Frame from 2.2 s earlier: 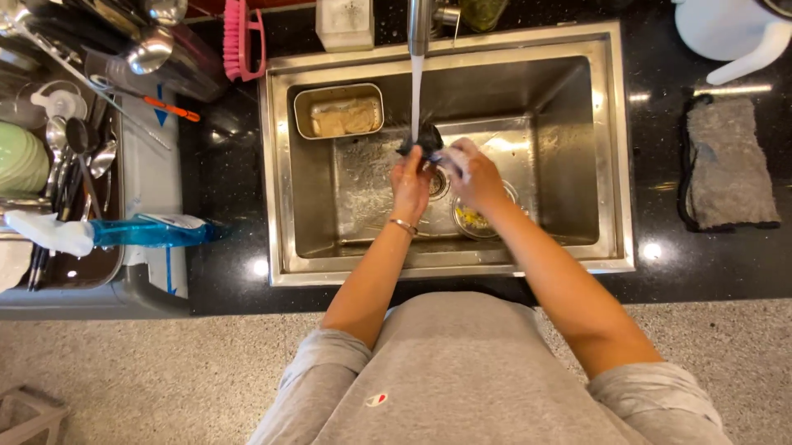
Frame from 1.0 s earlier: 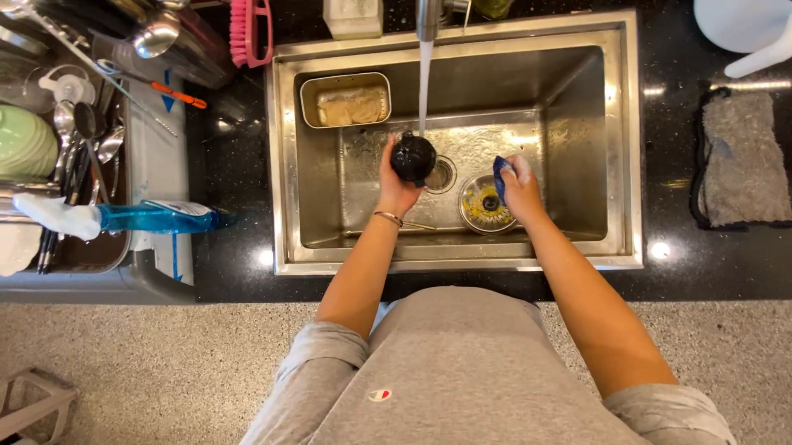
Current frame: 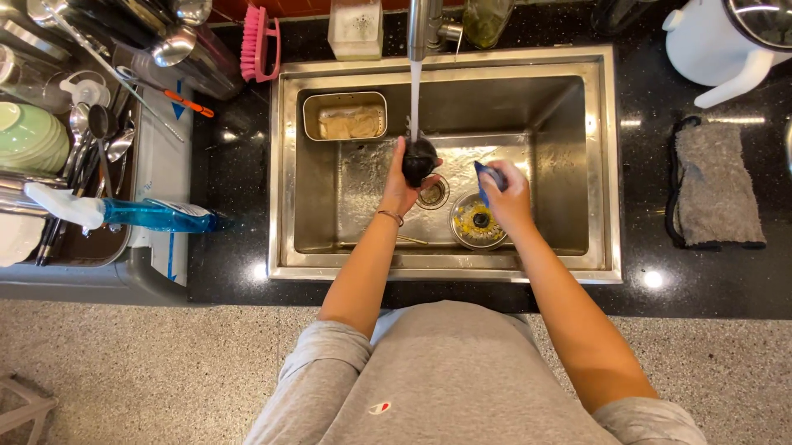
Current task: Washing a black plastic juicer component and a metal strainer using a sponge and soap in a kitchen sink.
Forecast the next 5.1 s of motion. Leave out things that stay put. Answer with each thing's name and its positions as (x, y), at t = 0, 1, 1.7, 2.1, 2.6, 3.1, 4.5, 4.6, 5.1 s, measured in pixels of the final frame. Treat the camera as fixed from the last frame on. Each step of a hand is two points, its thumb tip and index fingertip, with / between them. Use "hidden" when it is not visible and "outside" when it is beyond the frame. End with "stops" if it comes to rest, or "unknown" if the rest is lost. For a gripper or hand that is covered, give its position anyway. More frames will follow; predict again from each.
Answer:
black plastic juicer cone: (420, 161) (419, 172) (420, 156) (418, 160) (415, 150) (429, 152) (420, 160) (422, 159) (430, 140)
blue sponge: (488, 180) (438, 161) (445, 180) (448, 169) (474, 206) (485, 200) (485, 215) (484, 220) (489, 212)
left hand: (398, 140)/(422, 143) (406, 138)/(421, 165) (413, 132)/(422, 134) (415, 141)/(422, 142) (393, 126)/(426, 127) (407, 125)/(425, 129) (419, 142)/(424, 145) (421, 138)/(423, 144) (440, 112)/(436, 139)
right hand: (482, 177)/(487, 172) (431, 163)/(429, 157) (439, 176)/(437, 167) (447, 161)/(447, 159) (471, 197)/(472, 200) (485, 189)/(484, 189) (480, 210)/(480, 202) (479, 214)/(485, 206) (484, 205)/(489, 198)

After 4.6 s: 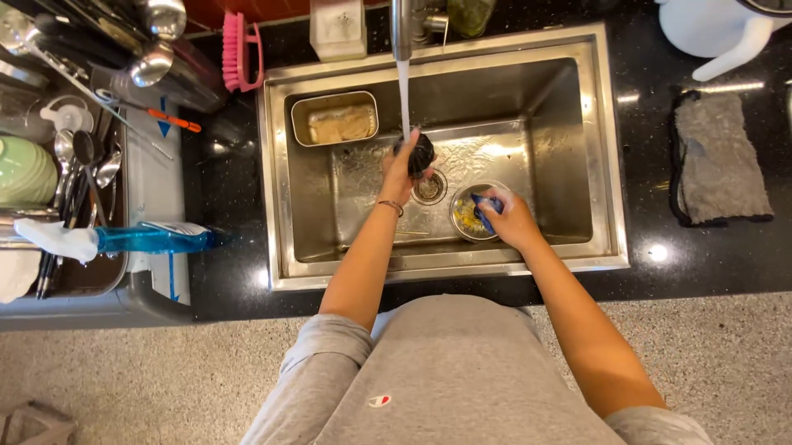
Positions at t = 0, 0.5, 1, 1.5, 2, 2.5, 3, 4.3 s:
black plastic juicer cone: (418, 153) (425, 133) (426, 114) (429, 131) (421, 162) (424, 193) (402, 188) (146, 270)
blue sponge: (485, 210) (489, 202) (491, 197) (499, 198) (476, 215) (476, 215) (476, 214) (305, 243)
left hand: (416, 133)/(418, 138) (434, 104)/(432, 132) (447, 119)/(423, 96) (416, 121)/(431, 120) (428, 163)/(422, 165) (428, 198)/(420, 198) (399, 190)/(401, 190) (141, 270)/(111, 280)
right hand: (480, 204)/(485, 196) (484, 195)/(488, 188) (487, 199)/(493, 188) (494, 193)/(499, 188) (469, 211)/(470, 205) (470, 210)/(469, 205) (471, 210)/(471, 206) (301, 247)/(296, 238)

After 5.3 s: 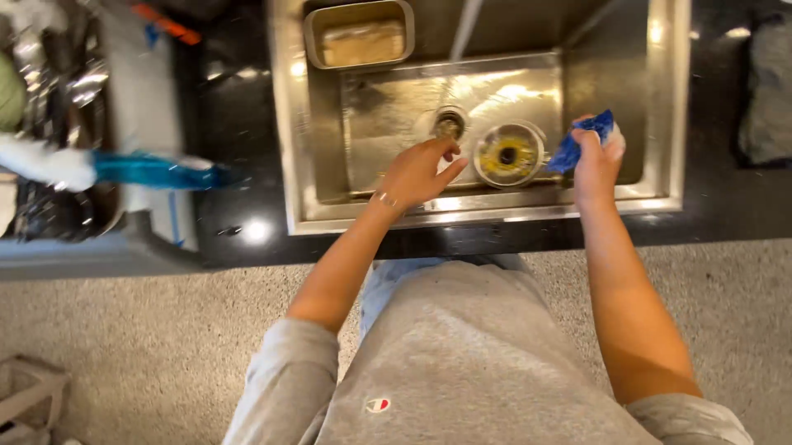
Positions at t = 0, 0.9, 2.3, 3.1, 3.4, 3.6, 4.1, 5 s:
blue sponge: (582, 140) (624, 147) (534, 164) (546, 164) stops
round juicer strainer with black hub: (507, 156) (502, 151) (437, 133) (447, 104) (456, 107) (443, 100) (448, 71) (416, 94)
left hand: (464, 162)/(456, 153) (512, 155)/(505, 147) (422, 99)/(419, 123) (430, 93)/(431, 92) (440, 95)/(441, 100) (425, 96)/(427, 101) (428, 79)/(427, 80) (402, 93)/(392, 89)
right hand: (581, 131)/(581, 125) (616, 146)/(624, 131) (528, 138)/(522, 141) (537, 157)/(542, 150) (541, 158)/(544, 148) (544, 153)/(554, 141) (538, 154)/(543, 145) (542, 157)/(545, 147)

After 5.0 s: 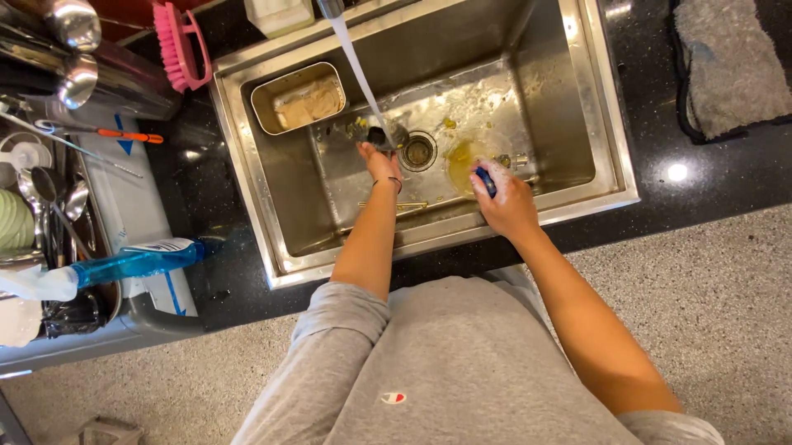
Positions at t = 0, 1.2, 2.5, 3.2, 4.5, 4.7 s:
blue sponge: (485, 182) (485, 180) (422, 169) (422, 174) (477, 156) (479, 155)
round juicer strainer with black hub: (380, 136) (412, 163) (404, 115) (397, 128) (405, 170) (399, 168)
left hand: (363, 140)/(357, 138) (387, 136)/(395, 159) (368, 135)/(385, 132) (361, 146)/(368, 147) (403, 127)/(393, 163) (396, 122)/(384, 155)
right hand: (473, 177)/(476, 166) (473, 175)/(477, 167) (422, 181)/(406, 148) (426, 187)/(401, 155) (473, 163)/(474, 148) (474, 162)/(476, 147)

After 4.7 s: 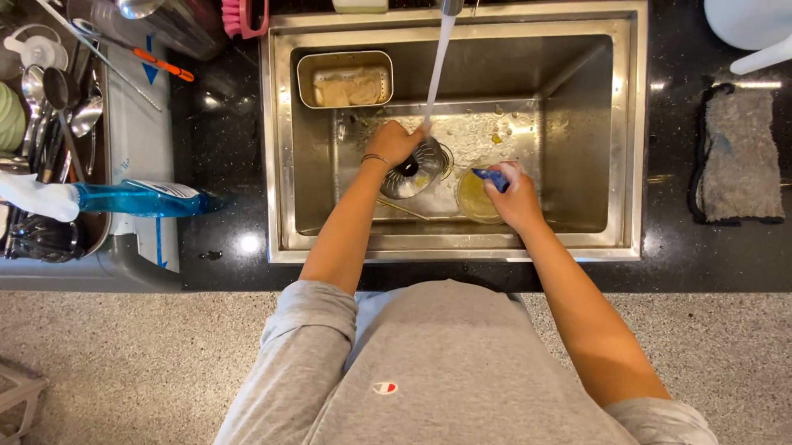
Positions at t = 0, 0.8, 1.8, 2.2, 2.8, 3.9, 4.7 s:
blue sponge: (493, 178) (451, 158) (439, 165) (459, 165) (499, 131) (484, 158) (490, 142)
round juicer strainer with black hub: (411, 167) (395, 153) (396, 124) (407, 135) (483, 130) (463, 134) (462, 146)
left hand: (422, 121)/(399, 150) (416, 110)/(388, 136) (399, 79)/(379, 111) (407, 90)/(396, 116) (450, 117)/(472, 119) (435, 102)/(449, 129) (441, 101)/(458, 120)
right hand: (486, 183)/(491, 170) (450, 170)/(422, 136) (443, 178)/(420, 145) (454, 176)/(451, 146) (491, 133)/(501, 127) (477, 161)/(474, 152) (488, 154)/(483, 141)

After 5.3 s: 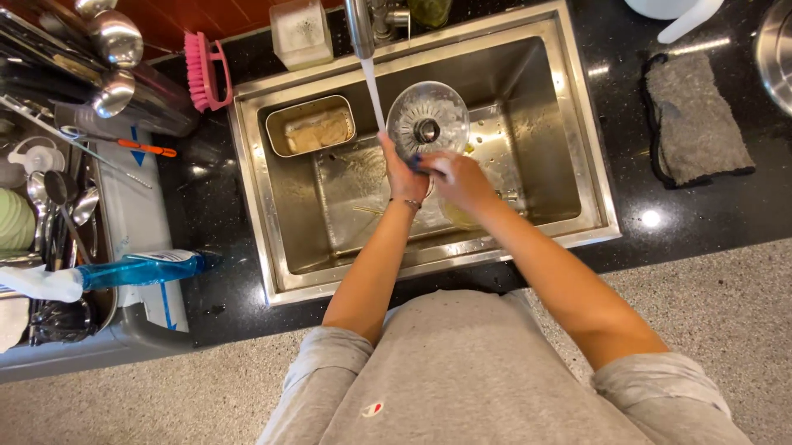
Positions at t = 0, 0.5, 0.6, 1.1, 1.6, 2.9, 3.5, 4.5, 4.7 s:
blue sponge: (422, 164) (456, 162) (456, 155) (451, 169) (426, 173) (427, 157) (494, 182) (483, 197) (481, 198)
round juicer strainer with black hub: (427, 127) (431, 154) (441, 171) (430, 157) (422, 141) (451, 148) (394, 165) (417, 116) (408, 134)
left hand: (381, 138)/(411, 125) (386, 150)/(416, 141) (396, 149)/(425, 148) (390, 140)/(417, 139) (381, 149)/(407, 138) (402, 139)/(429, 146) (385, 142)/(378, 145) (402, 134)/(396, 126) (395, 149)/(392, 146)
right hand: (433, 174)/(421, 164) (455, 168)/(449, 164) (461, 160)/(454, 157) (449, 175)/(443, 165) (432, 175)/(424, 165) (423, 165)/(419, 158) (492, 176)/(494, 169) (481, 194)/(479, 187) (481, 189)/(481, 180)

